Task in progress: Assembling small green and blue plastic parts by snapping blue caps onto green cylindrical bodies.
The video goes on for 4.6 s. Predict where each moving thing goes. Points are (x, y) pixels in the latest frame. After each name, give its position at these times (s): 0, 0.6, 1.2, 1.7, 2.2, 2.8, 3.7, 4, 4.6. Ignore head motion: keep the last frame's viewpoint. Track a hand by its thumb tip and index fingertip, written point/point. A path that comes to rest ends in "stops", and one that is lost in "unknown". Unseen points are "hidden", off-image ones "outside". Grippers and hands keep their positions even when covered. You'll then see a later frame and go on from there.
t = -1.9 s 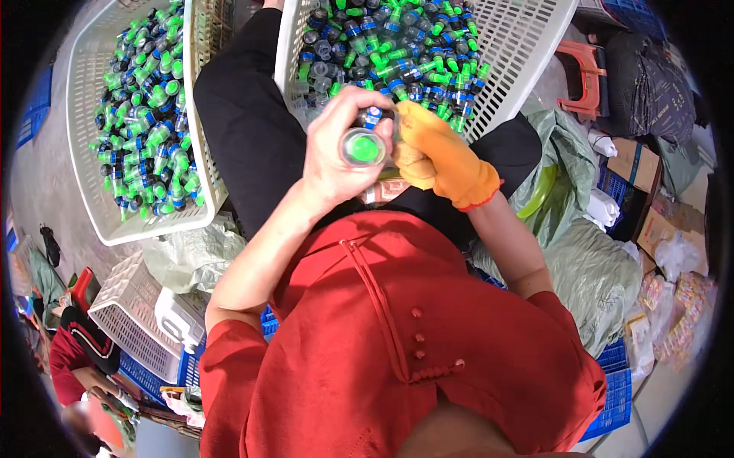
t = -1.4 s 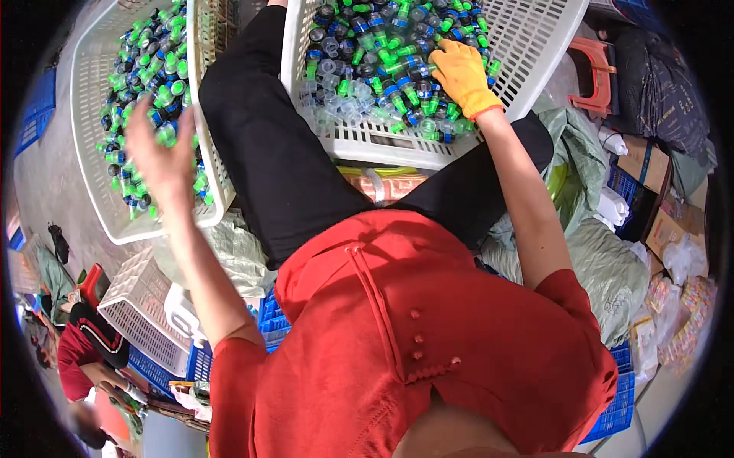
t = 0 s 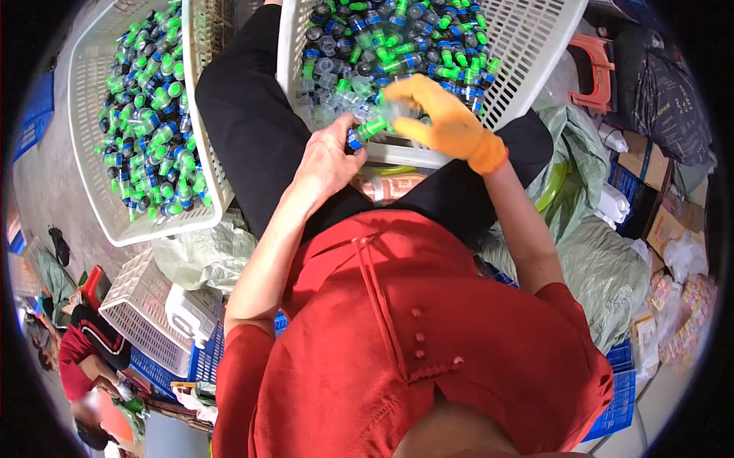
green-tipped bottle with blue band: (366, 133) (390, 158) (389, 102) (364, 61) (296, 81) (306, 101) (347, 88) (310, 164) hidden
green-tipped bottle with blue band: hidden hidden hidden hidden (354, 96) (359, 100) (390, 116) (338, 144) hidden
clear plastic cap: (395, 112) (399, 157) (397, 103) (367, 53) (291, 73) (299, 92) (348, 74) (310, 165) hidden
clear plastic cap: hidden hidden hidden hidden hidden (393, 89) (400, 118) hidden hidden
left hand: (357, 150)/(353, 133) (374, 164)/(373, 141) (379, 96)/(378, 90) (372, 80)/(366, 50) (334, 83)/(333, 64) (341, 93)/(337, 88) (378, 107)/(375, 101) (342, 146)/(337, 131) (361, 101)/(371, 78)
right hand: (401, 123)/(394, 103) (393, 175)/(386, 144) (420, 104)/(424, 84) (424, 110)/(422, 94) (400, 103)/(401, 100) (406, 98)/(399, 87) (392, 126)/(389, 96) (358, 168)/(348, 163) (393, 95)/(401, 91)

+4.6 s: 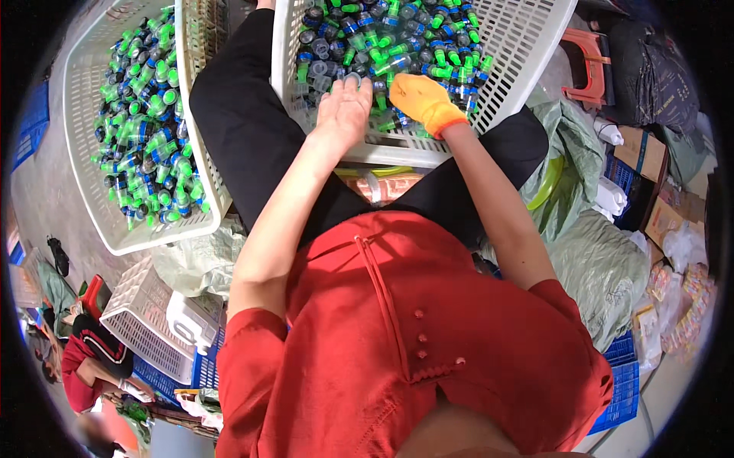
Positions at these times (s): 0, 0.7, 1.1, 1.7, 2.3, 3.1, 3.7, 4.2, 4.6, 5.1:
green-tipped bottle with blue band: hidden (337, 60) (377, 117) (384, 125) (386, 179) (420, 116) (367, 99) (354, 115) (135, 123) hidden
green-tipped bottle with blue band: hidden hidden hidden hidden hidden hidden (404, 124) (388, 123) (182, 102) hidden
clear plastic cap: hidden hidden (405, 66) (395, 122) (394, 178) (425, 116) (367, 88) (353, 108) (129, 121) hidden
left hand: (365, 102)/(374, 79) (347, 76)/(337, 64) (380, 133)/(371, 117) (385, 141)/(379, 122) (377, 190)/(371, 175) (405, 118)/(408, 95) (394, 109)/(389, 106) (384, 115)/(379, 104) (168, 94)/(162, 94) (366, 103)/(352, 82)
right hand: (396, 96)/(403, 92) (380, 77)/(376, 64) (400, 77)/(392, 59) (415, 114)/(415, 87) (396, 197)/(391, 175) (423, 139)/(436, 126) (404, 138)/(408, 120) (389, 138)/(393, 129) (406, 83)/(402, 67) (415, 72)/(412, 60)

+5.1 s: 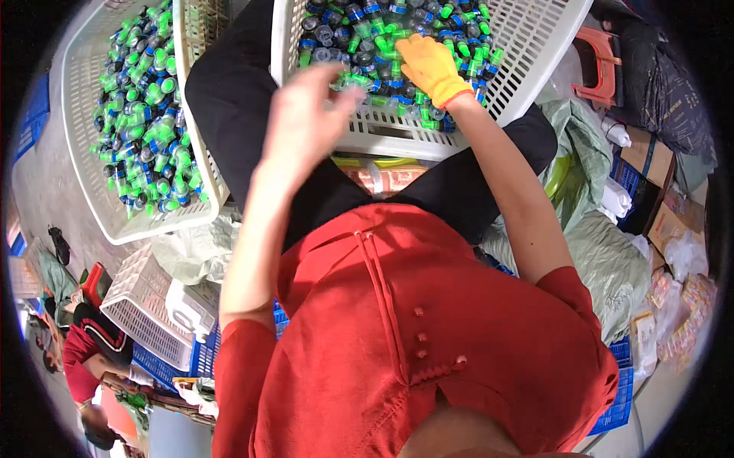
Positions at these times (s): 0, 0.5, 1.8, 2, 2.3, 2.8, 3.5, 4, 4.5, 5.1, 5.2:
green-tipped bottle with blue band: hidden (328, 89) (397, 147) (411, 137) (382, 113) (330, 76) (333, 72) (326, 76) (327, 106) (351, 119) (363, 131)
green-tipped bottle with blue band: hidden hidden hidden hidden hidden (372, 102) (376, 85) (379, 87) (384, 117) (389, 142) (396, 147)
clear plastic cap: hidden (353, 86) (403, 148) (417, 137) (384, 110) (326, 68) (329, 66) (321, 70) (320, 100) (354, 108) (371, 123)
clear plastic cap: hidden hidden hidden hidden hidden hidden hidden hidden (408, 108) (397, 144) (401, 149)
left hand: (355, 96)/(339, 74) (341, 102)/(332, 93) (391, 153)/(391, 131) (396, 129)/(395, 115) (384, 76)/(385, 63) (358, 89)/(355, 77) (360, 81)/(358, 73) (360, 84)/(364, 76) (364, 116)/(372, 105) (368, 136)/(370, 129) (371, 139)/(372, 130)
right hand: (409, 61)/(405, 48) (366, 86)/(365, 72) (404, 159)/(401, 135) (410, 151)/(408, 125) (451, 120)/(451, 106) (429, 103)/(426, 97) (456, 62)/(457, 47) (430, 80)/(426, 52) (401, 113)/(397, 65) (393, 155)/(380, 111) (384, 163)/(376, 115)

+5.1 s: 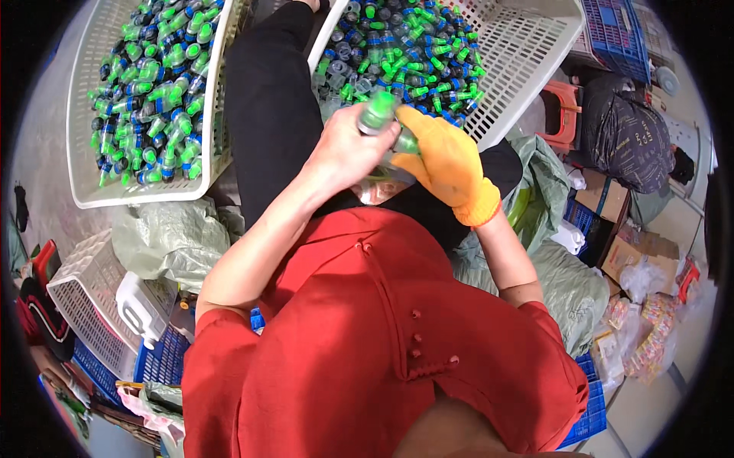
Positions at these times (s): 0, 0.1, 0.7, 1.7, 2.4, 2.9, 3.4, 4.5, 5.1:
green-tipped bottle with blue band: (376, 113) (385, 125) (336, 134) hidden hidden hidden hidden hidden hidden
green-tipped bottle with blue band: (403, 140) (408, 144) (367, 119) hidden hidden hidden hidden hidden hidden
green-tipped bottle with blue band: hidden hidden hidden (359, 102) (384, 129) (391, 161) hidden (360, 115) (368, 103)
clear plastic cap: (381, 105) (393, 119) (336, 132) hidden hidden hidden hidden hidden hidden
clear plastic cap: hidden hidden hidden hidden (398, 121) (400, 163) hidden (360, 108) (369, 94)
clear plastic cap: hidden hidden hidden hidden hidden hidden hidden (424, 112) (416, 136)
left hand: (388, 129)/(388, 126) (392, 131)/(392, 126) (365, 130)/(361, 120) (378, 114)/(371, 120) (375, 143)/(376, 126) (377, 179)/(382, 147) (371, 162)/(385, 137) (390, 124)/(389, 120) (399, 123)/(399, 127)
right hand: (401, 153)/(400, 112) (392, 159)/(394, 116) (369, 145)/(365, 136) (386, 124)/(376, 115) (408, 125)/(403, 105) (393, 174)/(393, 152) (402, 156)/(395, 159) (420, 122)/(423, 100) (403, 146)/(408, 116)

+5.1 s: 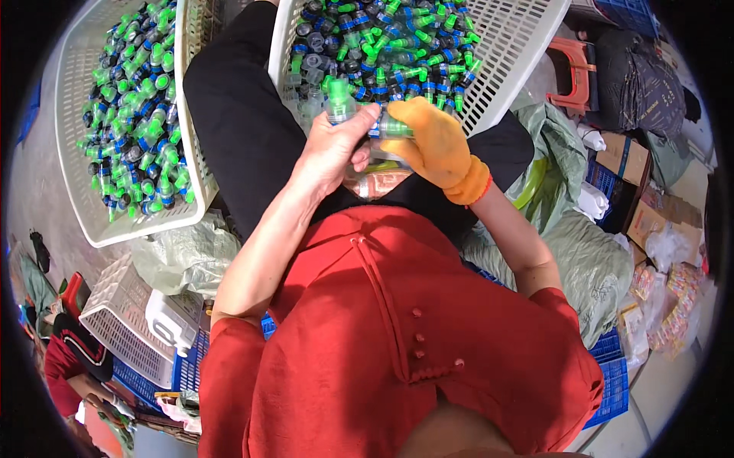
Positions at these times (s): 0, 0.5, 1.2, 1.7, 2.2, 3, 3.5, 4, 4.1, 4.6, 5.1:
green-tipped bottle with blue band: (339, 102) (305, 123) hidden hidden hidden hidden hidden hidden hidden hidden hidden
green-tipped bottle with blue band: (388, 127) (360, 127) hidden hidden hidden hidden hidden hidden hidden hidden hidden
green-tipped bottle with blue band: hidden hidden hidden (438, 112) (390, 129) (414, 124) (410, 156) (384, 91) (372, 91) (338, 108) (355, 107)
clear plastic cap: (338, 92) (304, 117) hidden hidden hidden hidden hidden hidden hidden hidden hidden
clear plastic cap: (399, 128) (372, 132) hidden hidden hidden hidden hidden hidden hidden hidden hidden
clear plastic cap: hidden hidden hidden (466, 110) (406, 132) (418, 126) (415, 157) (393, 89) (383, 86) (338, 99) (360, 96)
left hand: (377, 118)/(379, 121) (344, 122)/(340, 112) (375, 97)/(367, 79) (422, 122)/(428, 98) (380, 124)/(369, 117) (404, 122)/(407, 107) (389, 158)/(395, 146) (372, 102)/(381, 84) (369, 105)/(369, 88) (368, 122)/(371, 124) (372, 137)/(377, 132)
right hand: (386, 141)/(386, 108) (353, 149)/(358, 116) (446, 132)/(445, 127) (462, 115)/(460, 94) (409, 141)/(409, 120) (422, 137)/(422, 128) (413, 169)/(412, 149) (394, 126)/(399, 110) (394, 123)/(397, 106) (405, 143)/(401, 115) (394, 152)/(400, 133)

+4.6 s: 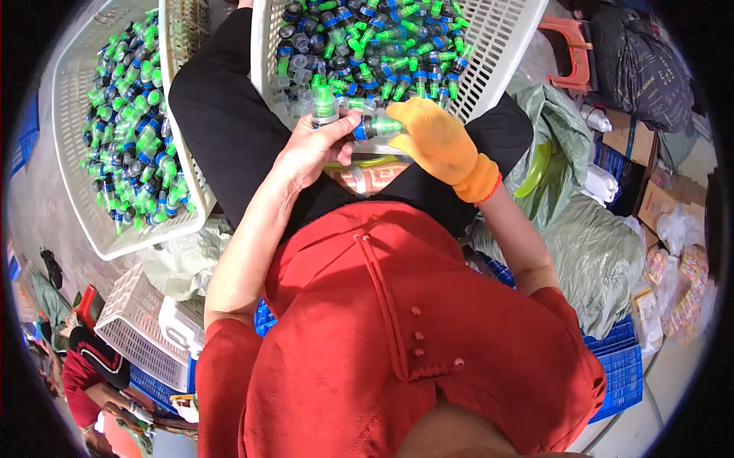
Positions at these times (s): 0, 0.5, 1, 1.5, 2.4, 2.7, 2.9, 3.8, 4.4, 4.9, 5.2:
green-tipped bottle with blue band: (325, 106) (342, 104) (174, 180) hidden hidden hidden hidden hidden hidden hidden hidden
green-tipped bottle with blue band: (374, 127) (381, 133) (231, 128) hidden hidden hidden hidden hidden hidden hidden hidden
green-tipped bottle with blue band: hidden hidden hidden hidden (340, 53) (382, 109) (394, 128) (387, 99) (349, 73) (362, 84) (334, 62)
clear plastic cap: (323, 97) (346, 93) (174, 180) hidden hidden hidden hidden hidden hidden hidden hidden
clear plastic cap: (390, 126) (393, 134) (247, 124) hidden hidden hidden hidden hidden hidden hidden hidden
clear plastic cap: hidden hidden hidden hidden (412, 102) (396, 113) (403, 133) (393, 101) (357, 72) (369, 84) (335, 54)
clear plastic cap: hidden hidden hidden hidden hidden hidden hidden hidden hidden (406, 91) (424, 87)
left hand: (356, 117)/(360, 120) (361, 133)/(366, 127) (216, 143)/(205, 123) (353, 99)/(353, 95) (346, 73)/(342, 59) (364, 98)/(366, 95) (371, 116)/(375, 113) (371, 87)/(370, 82) (324, 75)/(331, 63) (339, 85)/(346, 71) (354, 80)/(350, 72)
right hand: (396, 136)/(388, 108) (385, 147)/(390, 126) (340, 136)/(337, 120) (389, 113)/(386, 101) (416, 111)/(411, 94) (399, 125)/(395, 99) (402, 137)/(394, 108) (397, 110)/(401, 71) (353, 107)/(350, 96) (407, 102)/(404, 91) (424, 97)/(424, 84)

